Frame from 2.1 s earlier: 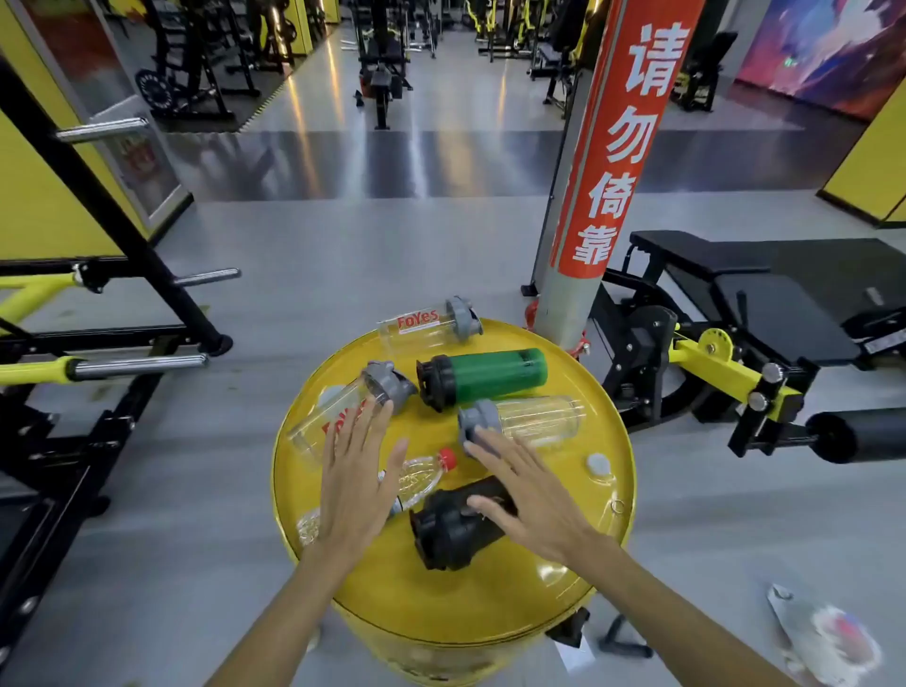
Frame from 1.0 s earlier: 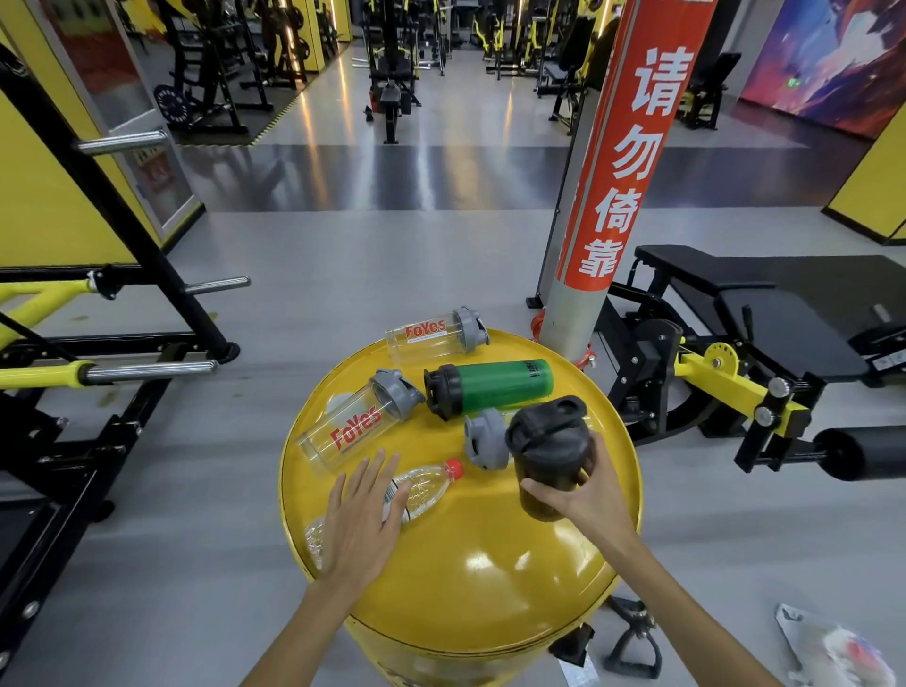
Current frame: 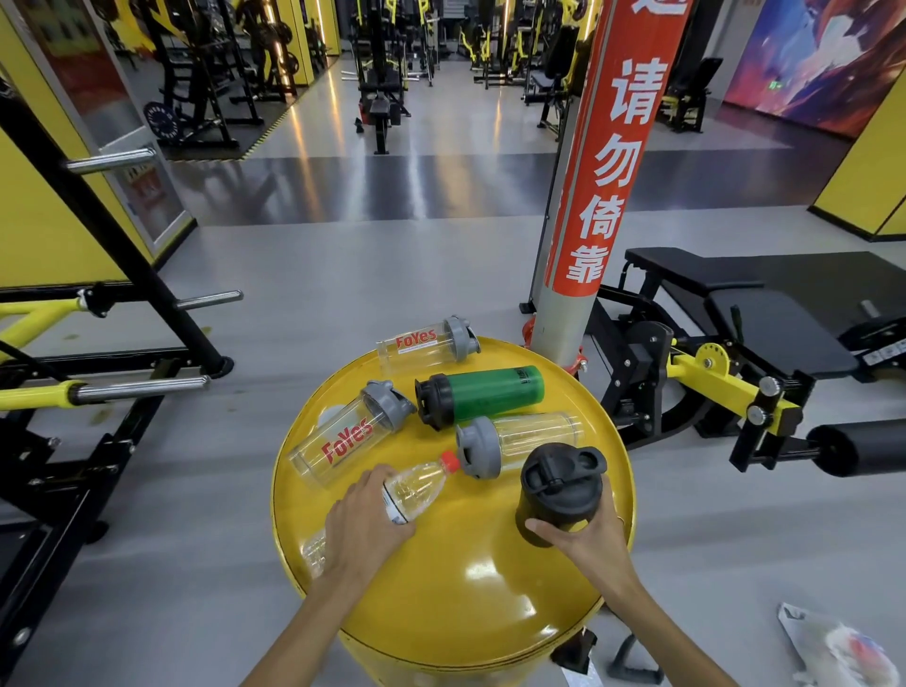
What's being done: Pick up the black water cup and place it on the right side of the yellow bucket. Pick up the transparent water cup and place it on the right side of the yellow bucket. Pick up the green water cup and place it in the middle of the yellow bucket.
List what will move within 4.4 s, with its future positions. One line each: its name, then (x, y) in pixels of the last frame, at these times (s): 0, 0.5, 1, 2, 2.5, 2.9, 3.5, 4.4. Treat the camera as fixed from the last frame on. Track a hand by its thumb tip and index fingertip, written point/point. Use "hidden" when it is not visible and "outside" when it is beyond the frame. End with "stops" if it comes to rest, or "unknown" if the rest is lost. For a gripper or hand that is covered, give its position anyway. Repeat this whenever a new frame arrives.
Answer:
clear beverage bottle with red cap: (385, 507) (405, 477) (405, 477) (412, 467) (406, 477) stops
plain clear shaker cup with grey lid: (518, 442) (518, 442) (518, 442) (512, 402) (541, 404) stops
clear FoYes shaker cup with grey lid: (351, 432) (351, 432) (351, 432) (351, 432) (351, 432) (363, 415) (368, 414) (380, 397)
left hand: (416, 524)/(397, 476) (440, 485)/(412, 439) (452, 486)/(410, 432) (454, 481)/(408, 394) (441, 480)/(394, 393) (379, 405)/(343, 375) (404, 414)/(373, 368) (412, 395)/(357, 346)
right hand: (525, 526)/(575, 464) (525, 533)/(572, 468) (543, 378)/(536, 355) (499, 420)/(495, 366) (538, 421)/(541, 363) (585, 327)/(554, 322) (500, 311)/(491, 294) (453, 432)/(408, 388)

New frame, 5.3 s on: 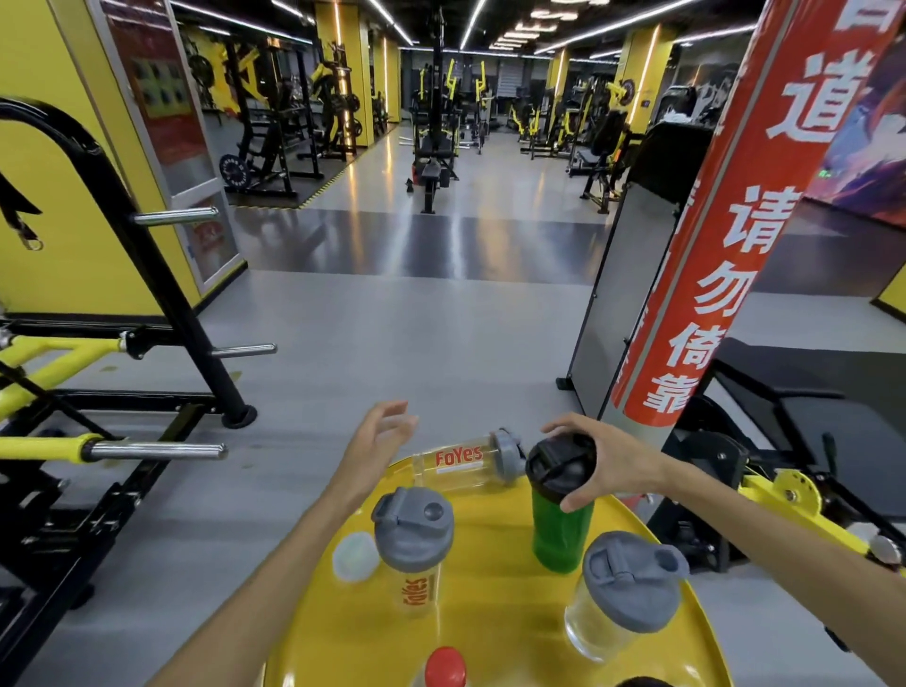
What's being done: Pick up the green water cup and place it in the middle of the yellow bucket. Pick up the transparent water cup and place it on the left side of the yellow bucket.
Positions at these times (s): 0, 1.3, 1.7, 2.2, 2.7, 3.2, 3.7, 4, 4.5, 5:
green shaker cup with black lid: (562, 503) (578, 500) (572, 508) (573, 511) (573, 508) (539, 451) stops
clear FoYes shaker cup with grey lid: (470, 463) (468, 444) (428, 450) (440, 462) (434, 467) (435, 469) (445, 469) (452, 460) (479, 442) (479, 441)
left hand: (422, 418)/(415, 406) (493, 453)/(487, 391) (440, 475)/(432, 413) (455, 491)/(443, 423) (423, 481)/(452, 416) (429, 480)/(448, 419) (447, 487)/(451, 422) (459, 474)/(454, 413) (489, 453)/(472, 401) (492, 440)/(462, 380)
right hand: (562, 509)/(544, 433) (574, 482)/(577, 399) (568, 520)/(556, 426) (579, 521)/(564, 435) (586, 518)/(568, 442) (541, 455)/(543, 394) (532, 452)/(528, 396) (531, 441)/(545, 371) (590, 513)/(585, 435) (639, 650)/(582, 529)

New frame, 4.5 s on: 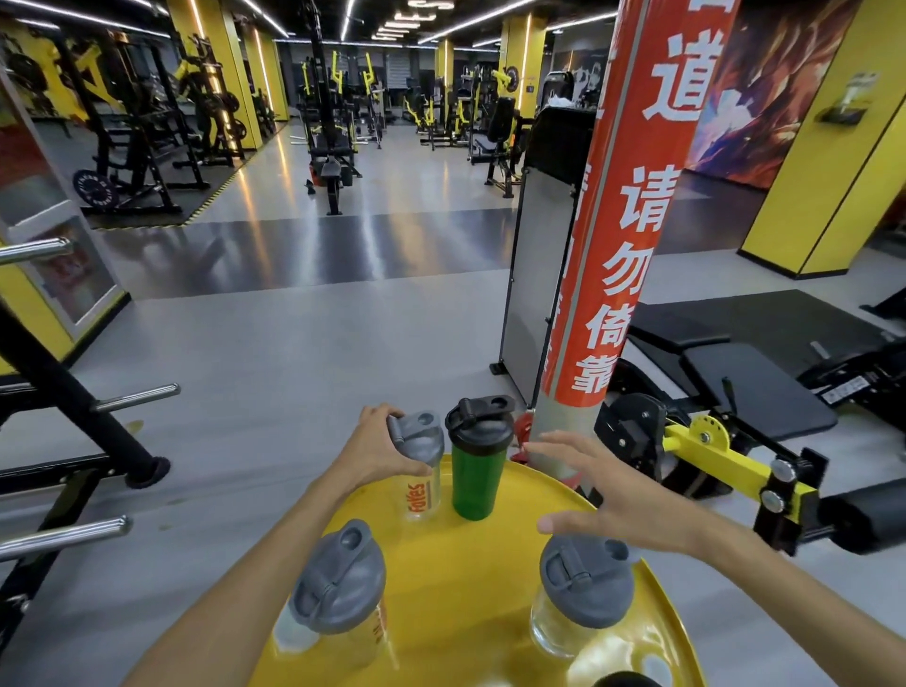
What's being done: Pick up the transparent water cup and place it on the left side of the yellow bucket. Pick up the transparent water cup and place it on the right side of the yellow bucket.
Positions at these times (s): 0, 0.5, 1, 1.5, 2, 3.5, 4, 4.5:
plain clear shaker cup with grey lid: (579, 593) (576, 597) (575, 598) (574, 598) (576, 599) (500, 519) (499, 526) (506, 524)
clear FoYes shaker cup with grey lid: (345, 595) (345, 595) (348, 593) (349, 519) (363, 503) (351, 495) stops
left hand: (429, 472)/(404, 419) (430, 459)/(390, 399) (381, 639)/(371, 515) (368, 542)/(358, 459) (371, 515)/(376, 448) (357, 511)/(353, 417) (416, 633)/(424, 533) outside/(468, 666)
right hand: (539, 525)/(522, 440) (606, 651)/(534, 537) (600, 649)/(533, 539) (599, 653)/(533, 540) (600, 649)/(534, 537) (513, 540)/(475, 467) (512, 555)/(477, 469) (536, 542)/(527, 467)

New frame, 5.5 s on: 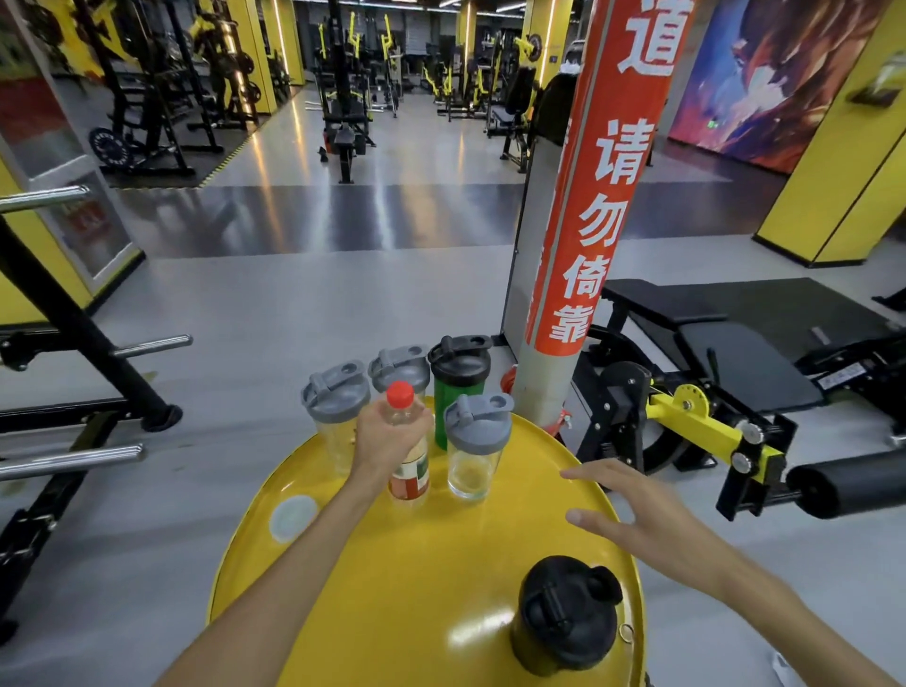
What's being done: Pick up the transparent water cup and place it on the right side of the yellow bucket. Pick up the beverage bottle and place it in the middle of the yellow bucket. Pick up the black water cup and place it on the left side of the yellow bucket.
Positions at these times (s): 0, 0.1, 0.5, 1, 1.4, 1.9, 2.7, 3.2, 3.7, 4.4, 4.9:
black shaker cup: (563, 618) (563, 618) (563, 618) (553, 620) (479, 570) (343, 487) (344, 478) (354, 476) stops
clear beverage bottle with red cap: (406, 443) (410, 439) (415, 441) (417, 442) (409, 438) (409, 438) (409, 438) (409, 438) (417, 441) (430, 454) (428, 455)
left hand: (428, 415)/(425, 415) (433, 409)/(427, 408) (446, 402)/(432, 407) (445, 414)/(422, 393) (334, 445)/(346, 439) (351, 546)/(325, 477) (383, 506)/(340, 458) (350, 450)/(300, 393) (450, 422)/(431, 376) (457, 423)/(431, 413) (414, 433)/(389, 380)
right hand: (569, 518)/(557, 474) (568, 523)/(555, 482) (566, 611)/(532, 542) (561, 679)/(505, 588) (485, 616)/(437, 520) (340, 513)/(320, 447) (334, 489)/(327, 426) (475, 455)/(516, 383) (459, 484)/(479, 431) (470, 481)/(480, 429) (493, 467)/(513, 396)

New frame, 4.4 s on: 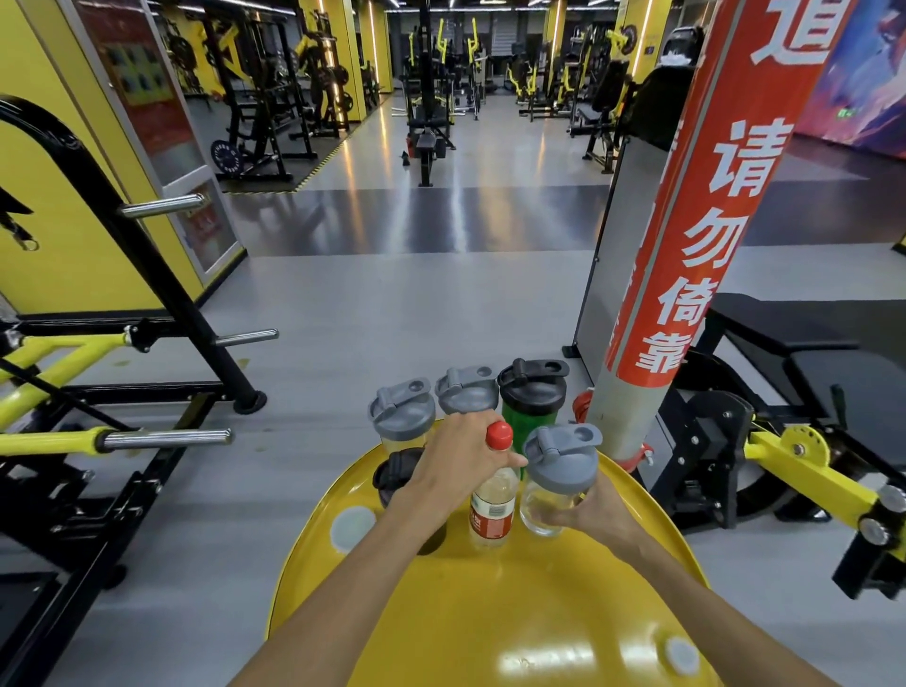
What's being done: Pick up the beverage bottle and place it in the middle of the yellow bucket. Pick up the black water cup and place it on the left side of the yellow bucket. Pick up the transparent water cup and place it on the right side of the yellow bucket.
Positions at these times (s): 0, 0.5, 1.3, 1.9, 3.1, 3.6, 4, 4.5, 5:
black shaker cup: (411, 496) (411, 496) (413, 502) (414, 501) (414, 501) (414, 501) (415, 501) (413, 510) (420, 512)
clear FoYes shaker cup with grey lid: (467, 399) (467, 399) (467, 399) (467, 399) (458, 420) stops
left hand: (527, 459)/(499, 444) (480, 471)/(456, 406) (430, 527)/(411, 450) (425, 420)/(389, 364) (432, 444)/(407, 365) (409, 492)/(394, 432) (437, 537)/(411, 452) (438, 556)/(408, 454) (460, 548)/(439, 443)
right hand: (536, 521)/(551, 463) (565, 515)/(591, 433) (522, 420)/(533, 350) (521, 419)/(534, 350) (465, 430)/(453, 368) (556, 408)/(559, 370) (539, 517)/(568, 433) (537, 511)/(587, 417) (480, 483)/(501, 387)

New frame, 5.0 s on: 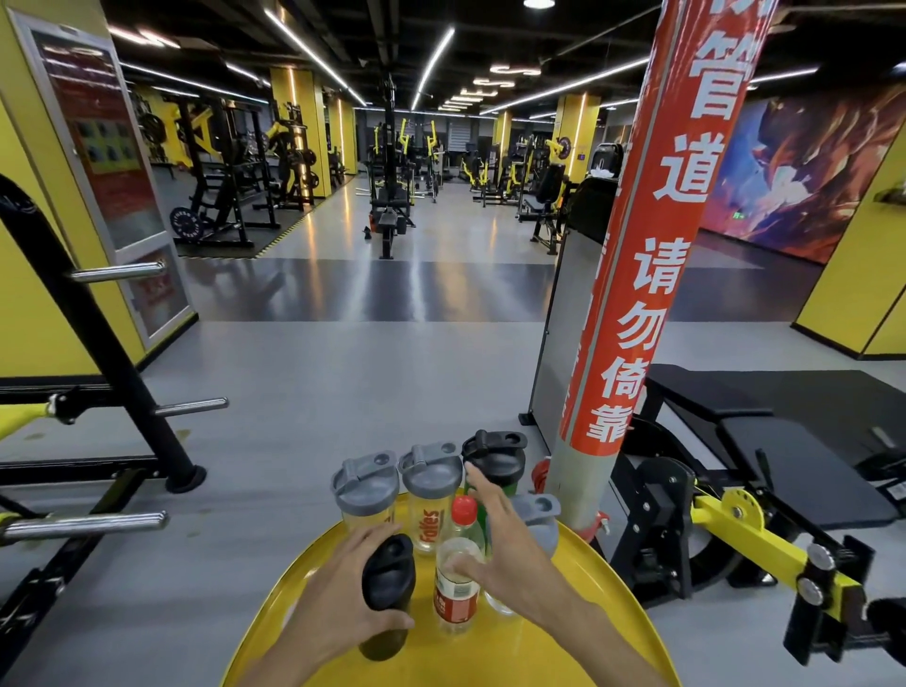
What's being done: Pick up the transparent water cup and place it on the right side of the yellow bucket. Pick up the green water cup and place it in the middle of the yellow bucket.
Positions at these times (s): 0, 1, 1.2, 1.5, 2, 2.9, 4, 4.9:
black shaker cup: (385, 595) (364, 598) (368, 599) (369, 598) (360, 598) (360, 598) (360, 598) (372, 598)
plain clear shaker cup with grey lid: (525, 545) (525, 545) (525, 545) (525, 545) (525, 545) (525, 545) (525, 545) (513, 559)
clear FoYes shaker cup with grey lid: (368, 497) (368, 497) (368, 497) (368, 497) (365, 498) (353, 502) (349, 505) (348, 512)
left hand: (428, 631)/(406, 518) (397, 634)/(381, 534) (402, 633)/(382, 535) (411, 637)/(381, 532) (381, 505)/(341, 449) (376, 524)/(350, 465) (360, 493)/(336, 448) (394, 631)/(382, 534)
right hand: (447, 559)/(466, 460) (436, 574)/(438, 488) (422, 541)/(446, 465) (486, 439)/(504, 408) (482, 491)/(499, 427) (489, 489)/(506, 427) (496, 475)/(527, 421) (503, 564)/(510, 486)

